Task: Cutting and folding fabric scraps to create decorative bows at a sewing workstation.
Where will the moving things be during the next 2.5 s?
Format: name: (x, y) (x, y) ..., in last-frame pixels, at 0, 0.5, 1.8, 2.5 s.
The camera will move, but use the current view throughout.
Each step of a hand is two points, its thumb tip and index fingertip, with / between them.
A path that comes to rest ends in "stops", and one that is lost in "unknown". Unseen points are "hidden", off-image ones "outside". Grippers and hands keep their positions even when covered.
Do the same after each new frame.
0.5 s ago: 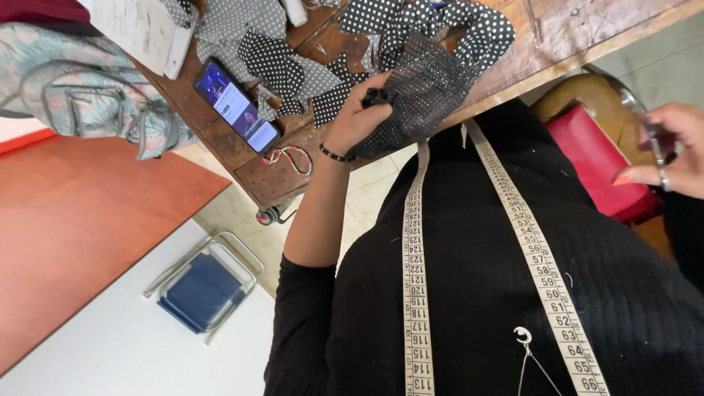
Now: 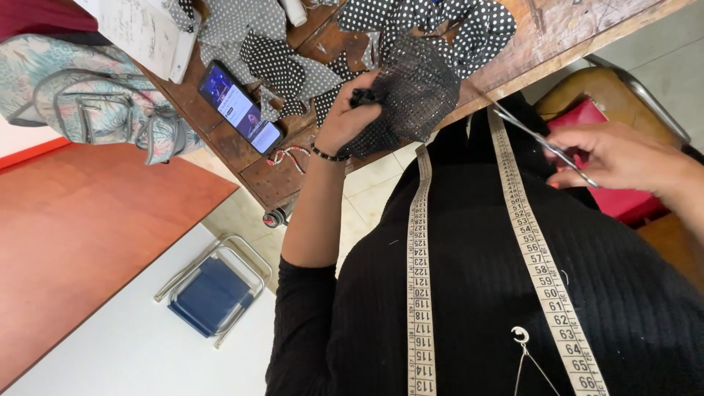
black mesh fabric: (407, 92) (394, 91) (385, 100) (389, 96)
metal scissors: (533, 134) (492, 131) (478, 129) (480, 127)
left hand: (385, 104)/(395, 78) (360, 102)/(378, 73) (352, 114)/(351, 75) (350, 113)/(349, 74)
right hand: (557, 189)/(551, 166) (510, 200)/(501, 167) (473, 181)/(488, 133) (478, 184)/(487, 136)

